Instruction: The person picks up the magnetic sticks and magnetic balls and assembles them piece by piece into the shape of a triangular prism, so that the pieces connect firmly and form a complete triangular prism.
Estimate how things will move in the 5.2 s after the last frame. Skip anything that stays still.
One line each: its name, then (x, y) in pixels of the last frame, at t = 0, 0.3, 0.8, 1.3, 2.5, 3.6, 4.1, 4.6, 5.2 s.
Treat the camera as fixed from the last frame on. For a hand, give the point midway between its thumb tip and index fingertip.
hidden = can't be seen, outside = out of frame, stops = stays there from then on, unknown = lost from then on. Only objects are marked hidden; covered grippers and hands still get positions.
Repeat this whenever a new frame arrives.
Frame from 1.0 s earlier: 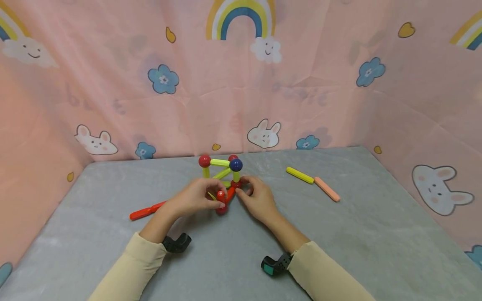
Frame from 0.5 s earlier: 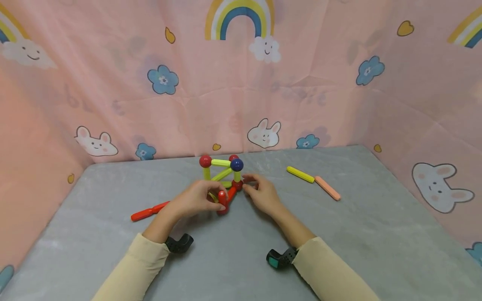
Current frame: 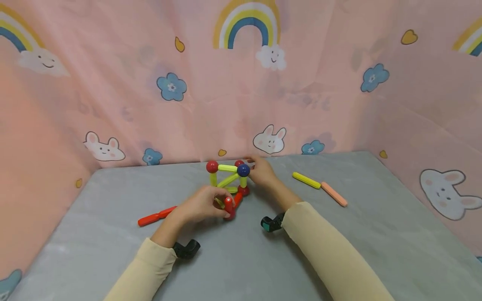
red magnetic ball: (240, 164) (241, 164) (258, 156) (232, 181) (228, 191) stops
left hand: (238, 210) (238, 209) (238, 206) (237, 206) (208, 176) (221, 185) (220, 184) (221, 186) (221, 192)
right hand: (249, 164) (246, 168) (259, 153) (236, 182) (229, 205) (230, 208) stops

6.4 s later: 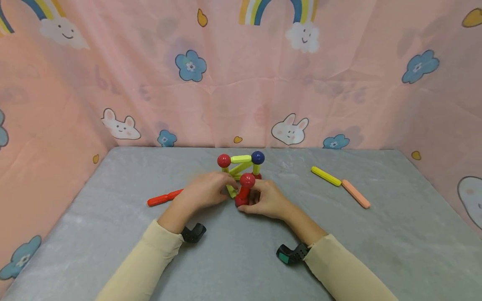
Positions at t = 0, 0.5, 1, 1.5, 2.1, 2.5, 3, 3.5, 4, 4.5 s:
short red magnetic stick: (175, 194) (175, 194) (175, 194) (175, 194) (175, 194) (175, 194) (175, 194) (177, 191) (180, 181) (199, 171)
left hand: (238, 192) (243, 191) (243, 192) (244, 193) (243, 193) (224, 183) (195, 184) (186, 193) (189, 184) (207, 175)
right hand: (247, 201) (247, 201) (247, 200) (246, 198) (246, 199) (243, 197) (240, 197) (245, 189) stops

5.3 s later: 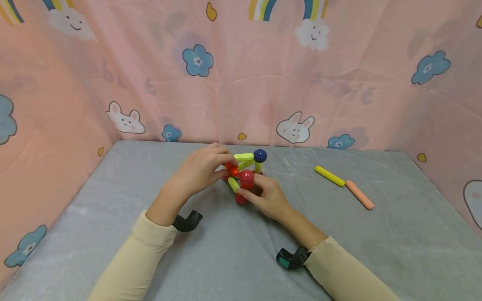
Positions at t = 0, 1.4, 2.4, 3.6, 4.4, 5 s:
red magnetic ball: (246, 177) (245, 180) (234, 182) (235, 181) (235, 181) (229, 183)
short red magnetic stick: (162, 195) (162, 195) hidden hidden (217, 148) (240, 160)
left hand: (239, 171) (235, 163) (239, 167) (192, 196) (228, 155) (250, 163)
right hand: (246, 187) (245, 193) (238, 196) (243, 191) (263, 169) (261, 180)

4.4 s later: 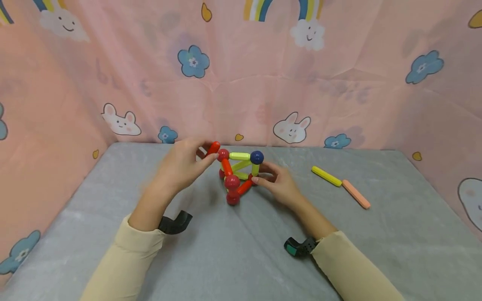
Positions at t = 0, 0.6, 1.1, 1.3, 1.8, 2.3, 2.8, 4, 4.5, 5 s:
short red magnetic stick: (213, 150) (237, 162) (240, 169) (241, 172) (243, 173) stops
long yellow magnetic stick: (327, 176) (327, 176) (327, 176) (327, 176) (327, 176) (327, 176) hidden (258, 186) (248, 187) (244, 186)
left hand: (225, 157) (247, 164) (250, 169) (253, 171) (254, 173) (254, 173) (235, 157) (242, 181) stops
right hand: (261, 170) (258, 180) (258, 181) (259, 181) (260, 182) (259, 182) (292, 165) (265, 188) (253, 190) (250, 188)

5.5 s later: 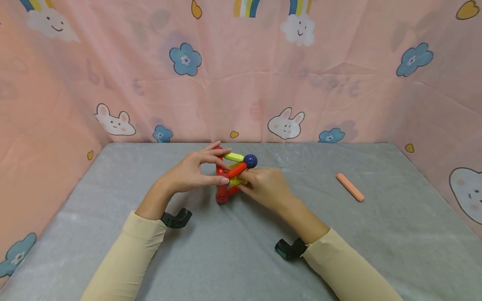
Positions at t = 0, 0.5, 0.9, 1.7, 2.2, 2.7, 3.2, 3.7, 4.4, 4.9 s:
magnetic stick-and-ball frame: (232, 174) (232, 174) (232, 174) (223, 170) (227, 171) (231, 171) stops
red magnetic ball: (222, 179) (222, 179) (222, 179) (234, 173) (245, 169) (252, 166) stops
short red magnetic stick: (220, 170) (220, 170) (219, 170) (218, 167) (226, 167) (233, 167) stops
short red magnetic stick: (236, 171) (237, 170) (237, 170) (232, 158) (236, 156) (240, 155) stops
long peach magnetic stick: (350, 186) (350, 186) (350, 186) (351, 189) (329, 172) (275, 161) (230, 178) (228, 179) (234, 183) (235, 183)
left hand: (235, 177) (235, 176) (235, 176) (224, 172) (228, 171) (230, 168) (231, 161) (230, 166) (234, 161) (235, 161)
right hand: (245, 183) (246, 183) (260, 172) (346, 173) (320, 161) (274, 156) (236, 179) (235, 182) (272, 165) (249, 189)

